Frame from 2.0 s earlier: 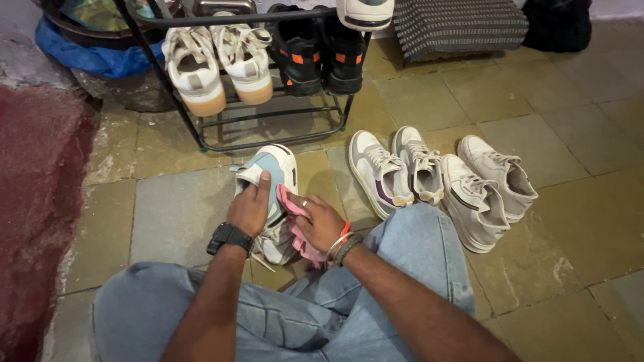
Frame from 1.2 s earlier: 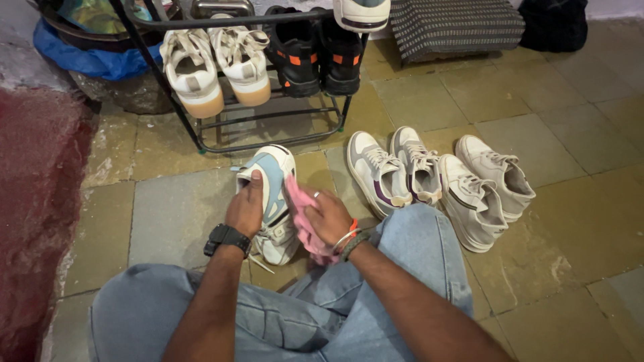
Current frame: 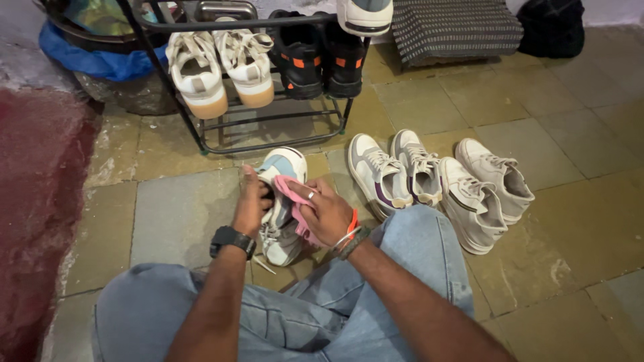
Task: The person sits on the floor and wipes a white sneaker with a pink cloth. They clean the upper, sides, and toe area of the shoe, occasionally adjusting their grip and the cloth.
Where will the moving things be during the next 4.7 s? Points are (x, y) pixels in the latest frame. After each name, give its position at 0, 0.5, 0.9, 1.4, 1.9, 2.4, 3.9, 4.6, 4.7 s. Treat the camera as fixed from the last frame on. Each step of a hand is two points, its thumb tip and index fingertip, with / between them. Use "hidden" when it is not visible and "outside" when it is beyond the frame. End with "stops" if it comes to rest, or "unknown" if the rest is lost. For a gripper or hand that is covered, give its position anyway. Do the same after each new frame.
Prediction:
white and light blue sneaker: (282, 205) (285, 209) (287, 209) (287, 207) (284, 204) (282, 204) (268, 202) (274, 203) (268, 203)
pink cloth: (298, 209) (280, 179) (285, 181) (287, 173) (291, 202) (288, 213) (283, 220) (296, 196) (292, 205)
left hand: (244, 171)/(264, 181) (252, 170)/(283, 172) (265, 173)/(284, 175) (262, 172)/(281, 179) (256, 171)/(274, 178) (254, 171)/(271, 177) (271, 177)/(258, 173) (281, 184)/(273, 181) (278, 181)/(268, 187)
right hand: (302, 208)/(289, 184) (288, 194)/(266, 178) (289, 174)/(277, 157) (292, 186)/(282, 162) (295, 222)/(285, 196) (297, 233)/(283, 206) (291, 234)/(285, 219) (303, 207)/(293, 181) (295, 221)/(289, 194)

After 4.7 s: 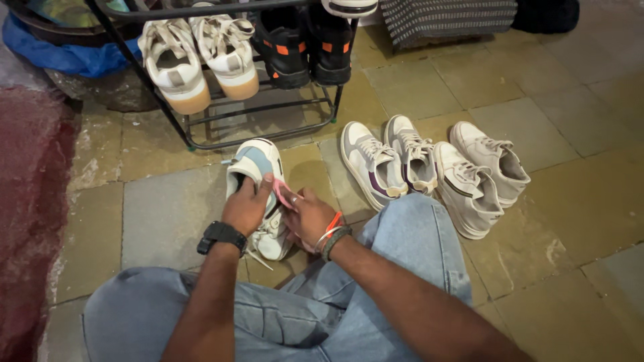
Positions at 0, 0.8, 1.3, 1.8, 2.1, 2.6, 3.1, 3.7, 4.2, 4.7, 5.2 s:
white and light blue sneaker: (261, 198) (255, 199) (251, 200) (253, 203) (254, 202) (259, 203) (260, 224) (244, 221) (252, 227) (264, 217) (263, 219)
pink cloth: (285, 199) (274, 228) (286, 240) (281, 225) (281, 240) (290, 222) (294, 244) (305, 259) (298, 236) (310, 237) (311, 238)
left hand: (269, 176)/(260, 181) (264, 178)/(243, 174) (255, 176)/(237, 174) (266, 178)/(242, 177) (264, 179)/(239, 178) (268, 182)/(253, 179) (266, 201)/(252, 192) (230, 193)/(229, 201) (250, 210)/(245, 210) (255, 211)/(256, 209) (239, 218)/(238, 216)
right hand: (289, 216)/(281, 189) (278, 244)/(268, 215) (290, 238)/(280, 223) (287, 241)/(283, 219) (287, 253)/(281, 238) (291, 216)/(283, 189) (291, 236)/(280, 214) (298, 248)/(285, 233) (303, 232)/(288, 216) (308, 222)/(301, 208) (311, 223)/(299, 205)

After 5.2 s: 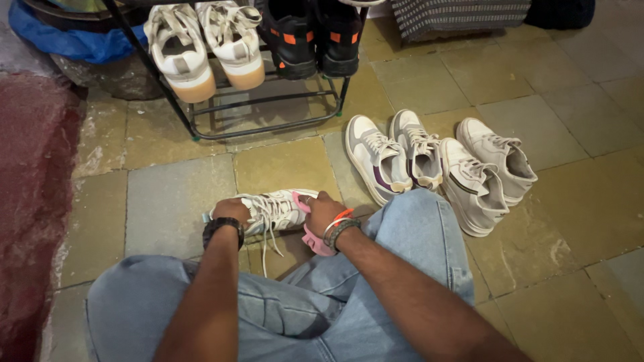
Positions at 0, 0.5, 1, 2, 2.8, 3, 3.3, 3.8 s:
white and light blue sneaker: (264, 211) (267, 204) (266, 207) (284, 206) (288, 206) (291, 210) stops
pink cloth: (312, 231) (308, 206) (272, 201) (326, 217) (329, 204) (332, 197) (333, 194) (331, 189)
left hand: (240, 210)/(240, 207) (268, 201)/(273, 196) (272, 207)/(278, 197) (281, 215)/(285, 212) (289, 205)/(291, 207) (293, 216)/(294, 216) (289, 212)/(280, 189) (286, 210)/(273, 197)
right hand: (312, 216)/(301, 198) (311, 195)/(307, 171) (275, 196)/(267, 180) (317, 205)/(322, 187) (323, 190)/(329, 172) (326, 181)/(332, 164) (326, 182)/(334, 156) (336, 178)/(337, 161)

